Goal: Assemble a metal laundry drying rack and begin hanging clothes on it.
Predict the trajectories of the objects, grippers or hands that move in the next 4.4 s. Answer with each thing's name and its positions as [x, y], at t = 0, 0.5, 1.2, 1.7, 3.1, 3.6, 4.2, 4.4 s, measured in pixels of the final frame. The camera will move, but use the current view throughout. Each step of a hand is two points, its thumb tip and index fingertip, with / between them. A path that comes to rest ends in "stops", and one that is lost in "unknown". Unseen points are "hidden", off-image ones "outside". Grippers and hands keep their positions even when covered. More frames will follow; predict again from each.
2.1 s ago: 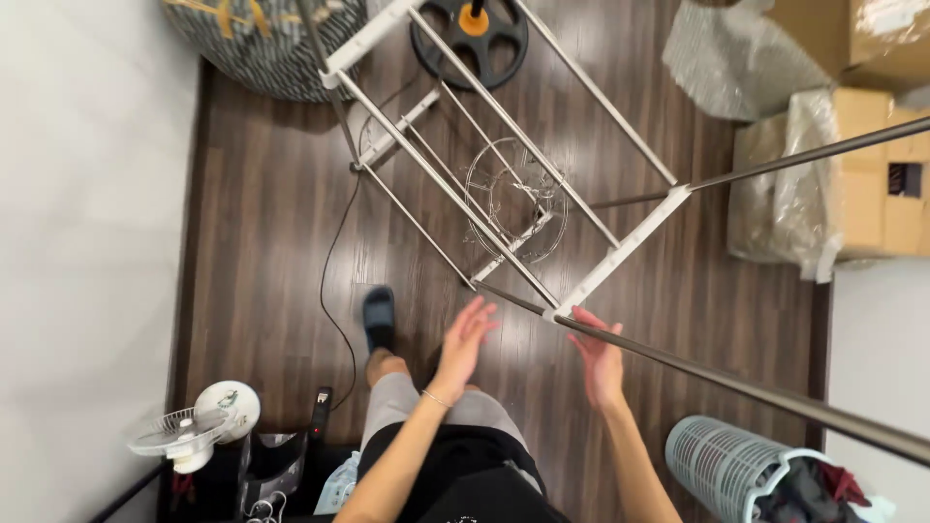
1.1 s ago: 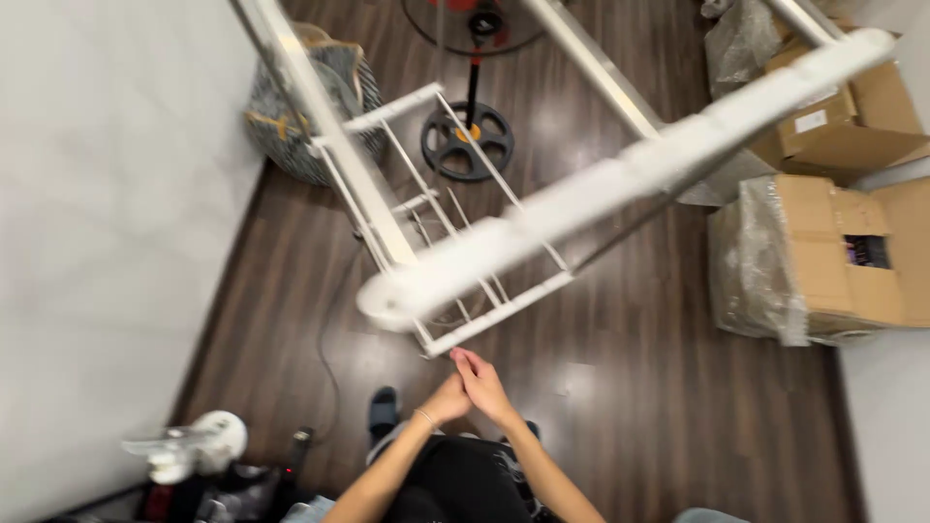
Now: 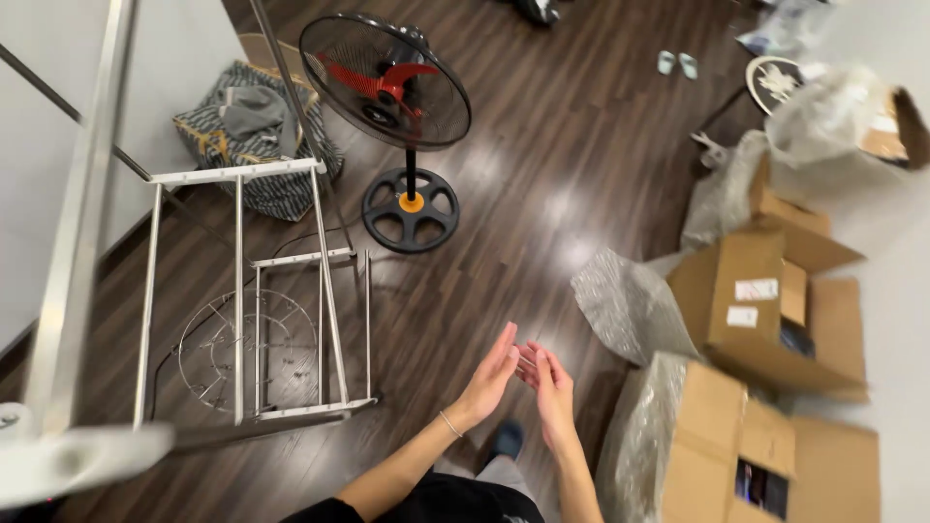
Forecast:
metal drying rack with white side brackets: [240, 291] [240, 291] [240, 291] [240, 291] [256, 307] [218, 353] [186, 381] [185, 382]
left hand: [509, 352]/[507, 326] [444, 217]/[424, 210] [390, 122]/[368, 132] [394, 132]/[378, 147] [335, 445]/[322, 464] outside outside outside
right hand: [543, 353]/[530, 340] [529, 174]/[518, 178] [432, 110]/[429, 118] [429, 129]/[428, 140] [311, 153]/[308, 150] [311, 195]/[312, 190] [312, 267]/[316, 242] [283, 392]/[264, 386]

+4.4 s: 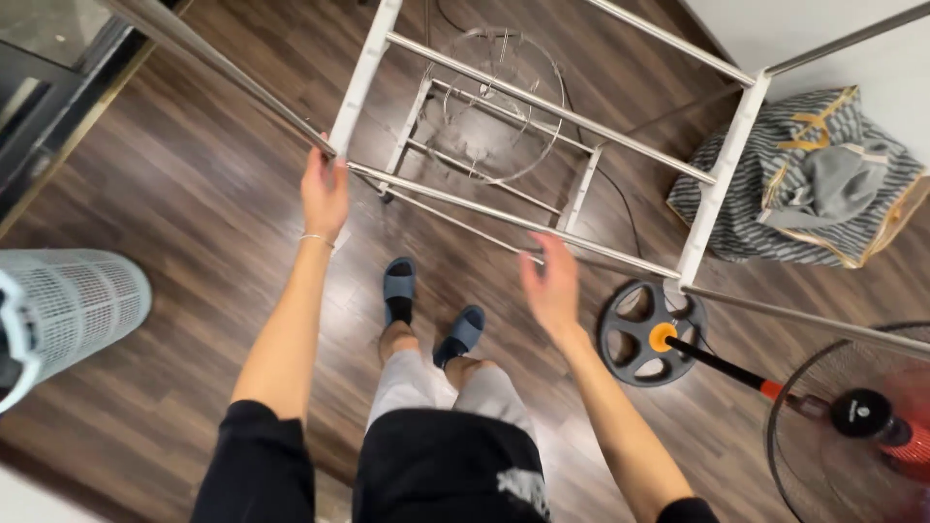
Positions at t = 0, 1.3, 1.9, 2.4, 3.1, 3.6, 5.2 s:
metal drying rack with white side brackets: [545, 116] [478, 130] [487, 133] [483, 137] [509, 144] [537, 165] [521, 146]
left hand: [337, 158]/[320, 132] [360, 168]/[340, 137] [367, 169]/[346, 137] [365, 172]/[345, 138] [367, 152]/[352, 133] [364, 156]/[345, 139] [346, 186]/[342, 135]
right hand: [521, 256]/[534, 235] [369, 159]/[373, 144] [378, 162]/[381, 146] [376, 162]/[379, 145] [389, 177]/[394, 151] [762, 271]/[709, 242] [692, 298]/[682, 298]

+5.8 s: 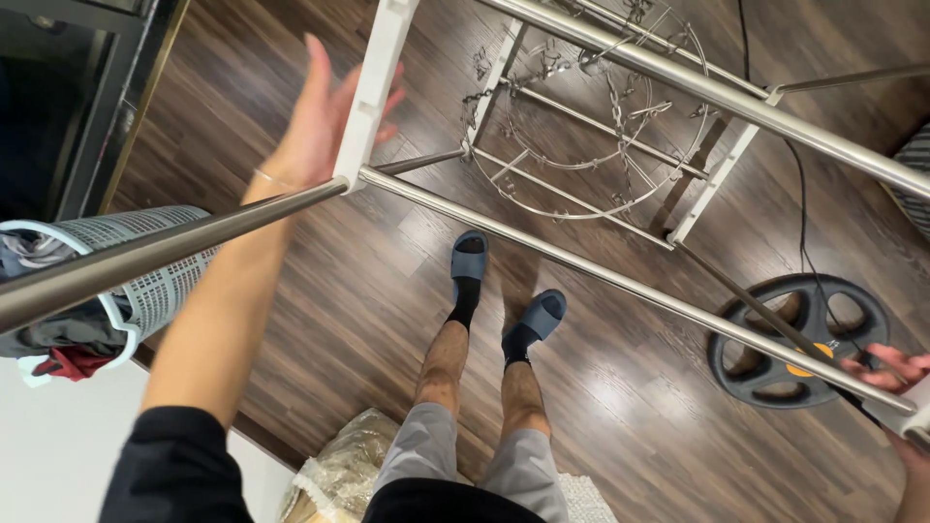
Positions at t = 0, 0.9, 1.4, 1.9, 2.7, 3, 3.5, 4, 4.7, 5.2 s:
metal drying rack with white side brackets: [639, 131] [638, 127] [643, 110] [659, 116] [699, 61] [707, 70] [649, 24] [665, 34] [668, 50] [678, 67]
left hand: [305, 45]/[389, 53] [327, 53]/[393, 53] [329, 53]/[399, 61] [335, 41]/[387, 36] [449, 268]/[447, 265] outside outside outside outside outside
right hand: outside/[913, 378] outside/[900, 344] outside unknown

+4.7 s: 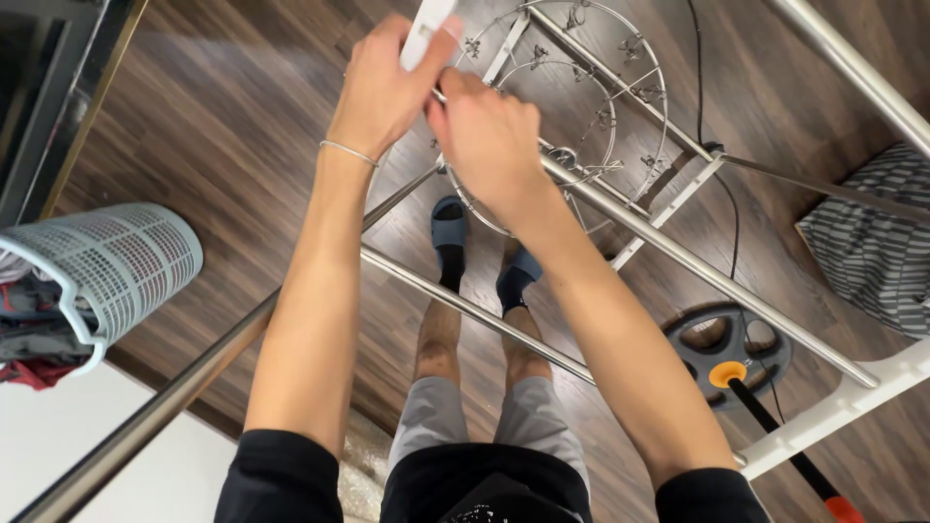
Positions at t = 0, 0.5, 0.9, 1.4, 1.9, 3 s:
metal drying rack with white side brackets: [610, 206] [619, 212] [622, 240] [594, 239] [617, 245] [609, 219]
left hand: [451, 15]/[430, 41] [467, 5]/[431, 15] [431, 25]/[415, 21] [430, 4]/[410, 64] [440, 11]/[424, 17] outside
right hand: [432, 96]/[447, 84] [435, 108]/[450, 88] [413, 131]/[415, 130] [400, 124]/[410, 86] [412, 131]/[424, 118] outside

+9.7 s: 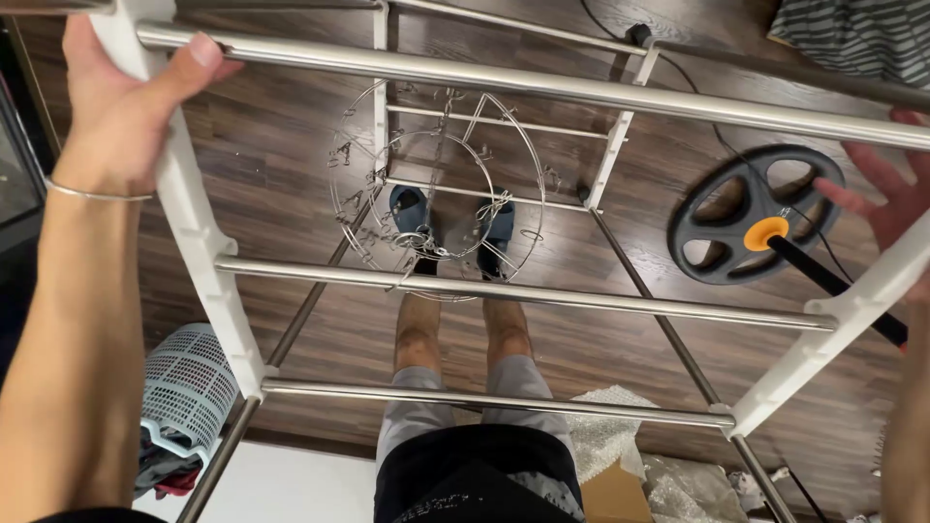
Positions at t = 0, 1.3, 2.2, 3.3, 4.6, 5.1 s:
metal drying rack with white side brackets: [516, 293] [533, 285] [508, 305] [489, 306] hidden [503, 231]
left hand: [207, 43]/outside [133, 156]/[268, 156] [234, 182]/[277, 165] unknown
right hand: [928, 192]/[919, 126] [825, 334]/[832, 295] [872, 257]/[829, 310] outside unknown

